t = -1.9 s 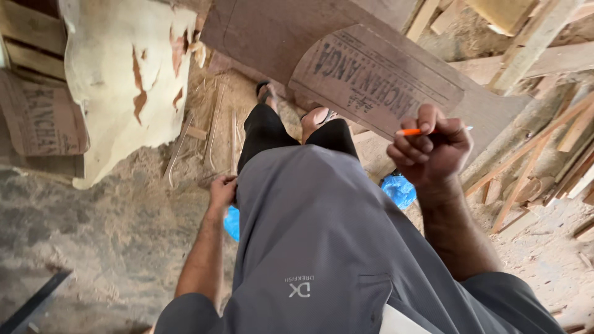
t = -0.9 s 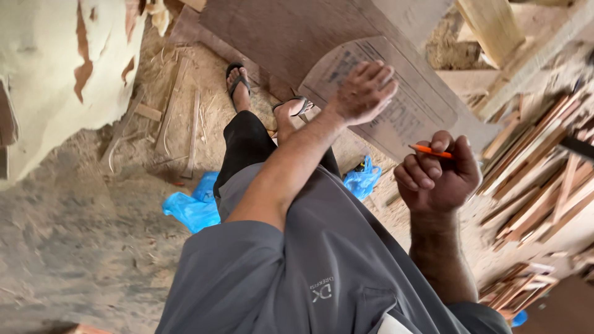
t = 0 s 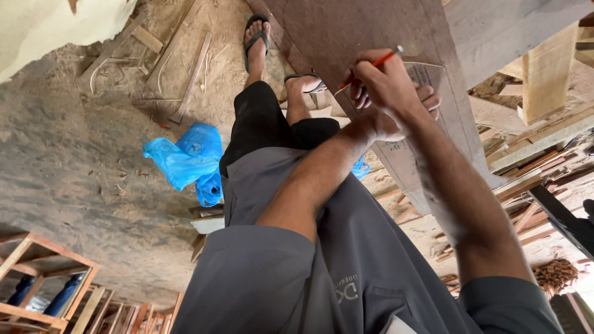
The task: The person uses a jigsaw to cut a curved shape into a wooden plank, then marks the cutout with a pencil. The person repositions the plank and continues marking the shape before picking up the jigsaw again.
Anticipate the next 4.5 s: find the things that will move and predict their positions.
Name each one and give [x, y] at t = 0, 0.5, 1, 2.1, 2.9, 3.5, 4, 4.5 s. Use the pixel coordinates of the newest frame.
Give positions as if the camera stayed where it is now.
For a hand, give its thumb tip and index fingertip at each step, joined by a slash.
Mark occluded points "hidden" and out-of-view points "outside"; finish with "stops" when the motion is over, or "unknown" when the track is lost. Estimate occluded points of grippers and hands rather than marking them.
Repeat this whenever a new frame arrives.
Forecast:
orange pencil: [371, 67] [355, 64] [350, 63] [369, 55] [453, 42] [373, 63] [349, 65] [443, 34]
left hand: [416, 80]/[440, 83] [419, 134]/[424, 93] [402, 101]/[429, 80] [419, 119]/[422, 103] [416, 121]/[423, 110] [421, 116]/[423, 96] [421, 122]/[426, 102] [411, 125]/[421, 111]
right hand: [362, 68]/[350, 82] [345, 68]/[343, 84] [338, 73]/[337, 89] [358, 59]/[351, 73] [440, 38]/[421, 53] [360, 69]/[347, 77] [333, 78]/[332, 86] [425, 41]/[415, 51]

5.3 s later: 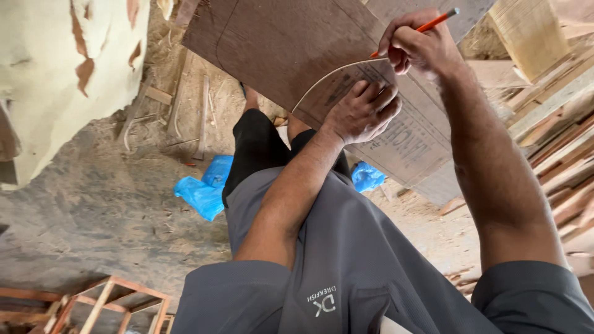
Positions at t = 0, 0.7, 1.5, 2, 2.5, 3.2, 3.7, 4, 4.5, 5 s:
orange pencil: [418, 31] [415, 183] [409, 178] [321, 171] [288, 189] [217, 166] [118, 90] hidden hidden hidden
printed plywood template with curved end: [373, 122] [396, 138] [379, 136] outside outside outside stops
left hand: [387, 119]/[398, 102] [371, 113]/[381, 97] [305, 85]/[280, 70] outside unknown
right hand: [400, 34]/[384, 46] [417, 182]/[413, 164] [405, 174]/[403, 155] [317, 169]/[310, 151] [286, 181]/[280, 172] [203, 157]/[208, 146] [247, 164]/[263, 144] [261, 149]/[257, 138] [173, 132]/[173, 124] [184, 123]/[183, 115]

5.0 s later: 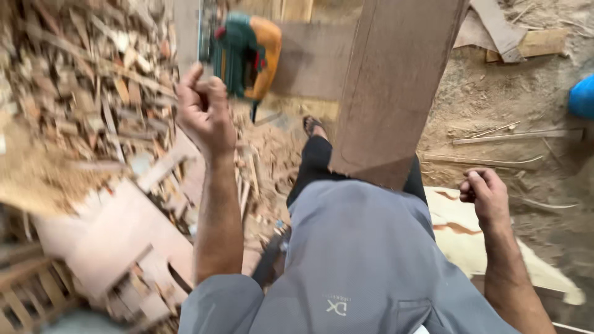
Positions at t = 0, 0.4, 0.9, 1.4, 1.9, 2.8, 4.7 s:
long brown plywood plank: [397, 79] [397, 79] [397, 79] [397, 79] [408, 35] [343, 62] [367, 49]
green and orange jigsaw: [241, 56] [238, 63] [254, 83] [406, 282] [315, 280] [298, 256] [345, 253]
left hand: [216, 82]/[201, 67] [245, 93]/[220, 88] [248, 120]/[245, 91] [349, 266]/[384, 234] [429, 65]/[473, 23] [344, 20]/outside outside
right hand: [472, 171]/[466, 172] [363, 199]/[361, 194] [279, 165]/[300, 143] [371, 312]/[382, 294] [312, 287]/[317, 281] [292, 259]/[296, 255] [337, 261]/[344, 254]

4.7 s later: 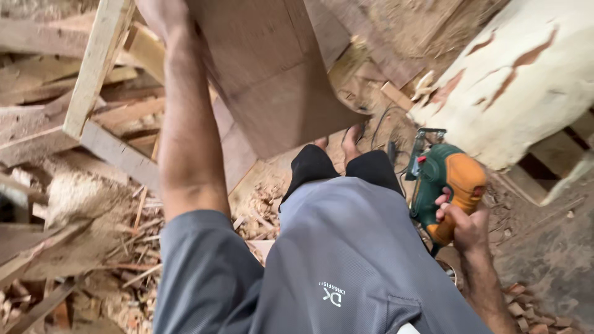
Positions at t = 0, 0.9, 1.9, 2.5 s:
long brown plywood plank: [260, 56] [239, 10] [285, 54] [300, 43]
green and orange jigsaw: [445, 190] [485, 138] [498, 84] [450, 87]
left hand: outside [212, 54]/[220, 53] [299, 100]/[305, 106] [373, 50]/[336, 15]
right hand: [448, 203]/[446, 191] [495, 161]/[488, 144] [513, 108]/[507, 101] [467, 128]/[465, 116]

